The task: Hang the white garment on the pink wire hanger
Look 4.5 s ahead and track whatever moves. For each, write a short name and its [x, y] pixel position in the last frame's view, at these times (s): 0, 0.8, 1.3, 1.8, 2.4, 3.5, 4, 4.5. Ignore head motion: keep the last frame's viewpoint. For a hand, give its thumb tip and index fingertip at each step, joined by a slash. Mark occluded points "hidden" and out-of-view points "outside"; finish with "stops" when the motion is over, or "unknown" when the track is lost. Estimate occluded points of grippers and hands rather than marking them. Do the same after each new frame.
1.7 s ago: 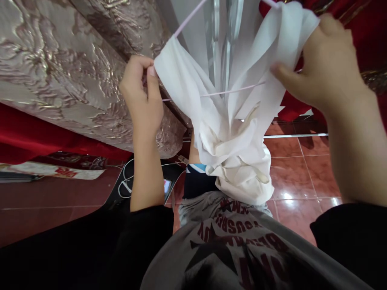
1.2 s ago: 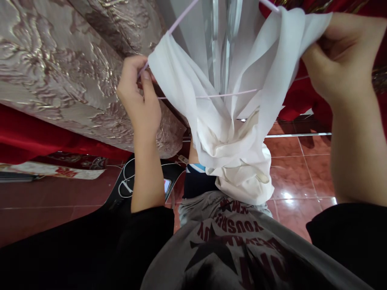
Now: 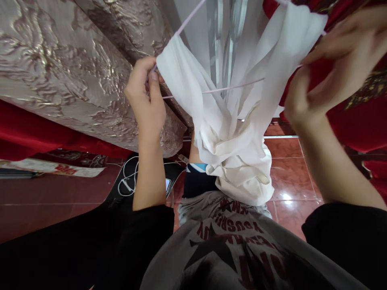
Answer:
white garment: [233, 135] [241, 150] [231, 152] [226, 147] [230, 154] [237, 146] [241, 144] [232, 155]
pink wire hanger: [236, 44] [240, 50] [234, 52] [237, 51] [229, 50] [237, 49] [240, 47] [247, 47]
left hand: [159, 78]/[163, 65] [204, 99]/[182, 82] [199, 92]/[194, 90] [123, 75]/[118, 62] [149, 100]/[178, 112] [158, 100]/[185, 114] [160, 99]/[186, 116] [173, 101]/[194, 110]

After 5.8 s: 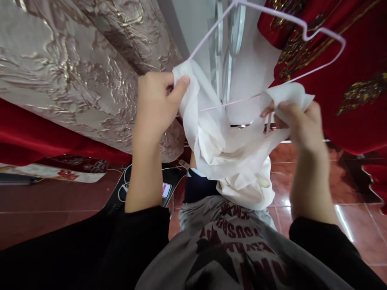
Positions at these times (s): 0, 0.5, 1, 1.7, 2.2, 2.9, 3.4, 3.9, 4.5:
white garment: [236, 149] [240, 147] [245, 144] [237, 146] [235, 152] [235, 152] [232, 155] [240, 147] [240, 147]
pink wire hanger: hidden hidden [244, 55] [237, 53] [241, 60] [232, 61] [230, 63] [227, 65] [233, 65]

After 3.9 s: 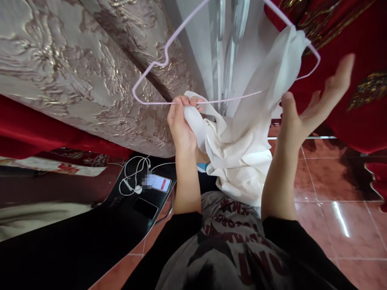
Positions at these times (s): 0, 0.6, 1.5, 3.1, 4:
white garment: [241, 143] [241, 143] [242, 145] [235, 152] [227, 148]
pink wire hanger: [229, 52] [236, 52] [233, 53] [247, 49] [262, 50]
left hand: [177, 96]/[188, 109] [182, 97]/[192, 111] [180, 100]/[192, 112] [192, 102]/[199, 113] [187, 66]/[194, 56]
right hand: [261, 107]/[260, 78] [276, 105]/[276, 122] [267, 107]/[275, 104] [252, 101]/[263, 86] [246, 101]/[257, 93]

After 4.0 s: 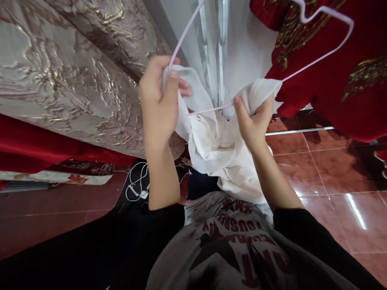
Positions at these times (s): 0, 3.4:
pink wire hanger: [245, 48] [226, 54]
left hand: [174, 71]/[180, 61] [146, 71]/[129, 49]
right hand: [236, 99]/[248, 90] [214, 101]/[209, 96]

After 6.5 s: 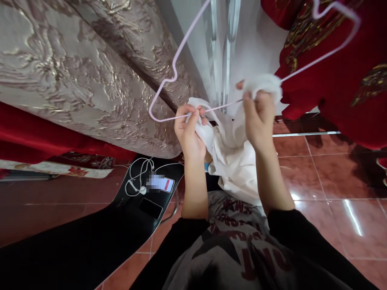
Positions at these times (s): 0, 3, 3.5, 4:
white garment: [233, 153] [240, 138] [233, 141] [234, 146]
pink wire hanger: [247, 48] [256, 41] [238, 39] [233, 51]
left hand: [203, 109]/[194, 113] [144, 26]/[139, 20] [177, 84]/[163, 53] [198, 102]/[188, 90]

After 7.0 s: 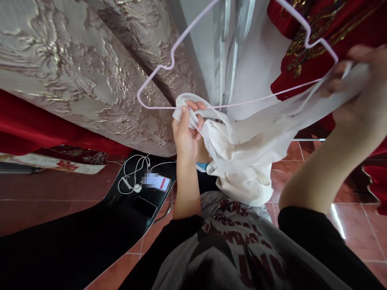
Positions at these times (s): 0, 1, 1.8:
white garment: [245, 145] [227, 146] [229, 146]
pink wire hanger: [239, 52] [255, 51] [257, 53]
left hand: [187, 102]/[199, 112] [143, 100]/[141, 105] [163, 98]/[171, 101]
right hand: [335, 78]/[333, 76] [243, 97]/[248, 86] [244, 97]/[246, 92]

